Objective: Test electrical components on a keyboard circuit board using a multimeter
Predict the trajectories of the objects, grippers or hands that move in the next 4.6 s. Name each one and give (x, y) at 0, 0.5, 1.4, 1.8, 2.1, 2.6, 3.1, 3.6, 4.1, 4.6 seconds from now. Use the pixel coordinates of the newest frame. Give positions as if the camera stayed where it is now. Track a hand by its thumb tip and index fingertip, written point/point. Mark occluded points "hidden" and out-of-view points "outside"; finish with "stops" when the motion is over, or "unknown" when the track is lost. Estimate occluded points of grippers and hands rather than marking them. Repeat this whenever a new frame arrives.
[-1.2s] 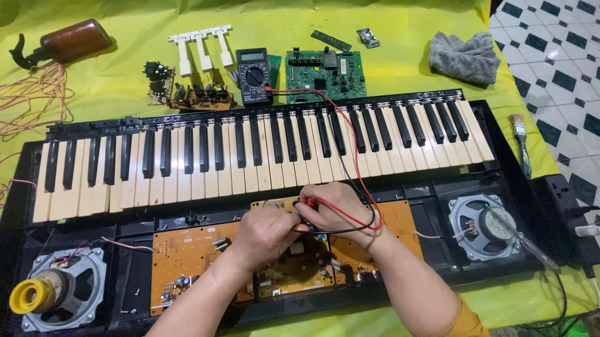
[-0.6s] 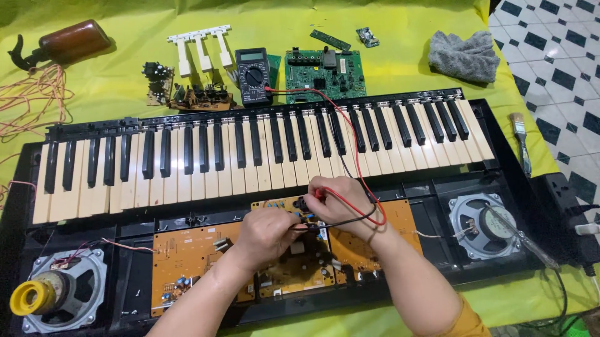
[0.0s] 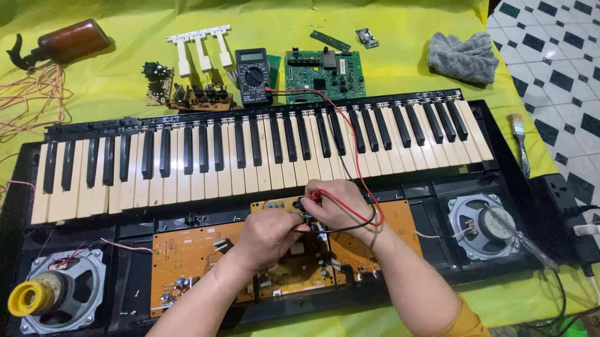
red multimeter probe with lead: (315, 196) (324, 189) (323, 192) (324, 196) (323, 201) (322, 203) (323, 205) (322, 207) (316, 207) (316, 208)
black multimeter probe with lead: (302, 230) (309, 243) (308, 242) (303, 233) (306, 237) (307, 239) (307, 239) (305, 233) (304, 233) (311, 258)
left hand: (307, 226)/(302, 223) (314, 244)/(307, 236) (313, 240)/(306, 234) (308, 235)/(305, 233) (312, 241)/(306, 237) (313, 242)/(309, 239) (314, 242)/(310, 239) (310, 236)/(303, 237) (310, 235)/(302, 236) (314, 254)/(306, 251)
right hand: (304, 194)/(313, 200) (314, 190)/(321, 195) (314, 188)/(322, 196) (318, 192)/(328, 201) (312, 208)/(324, 211) (313, 208)/(324, 213) (313, 213)/(325, 216) (310, 216)/(323, 219) (307, 216)/(318, 218) (307, 218)/(315, 221)

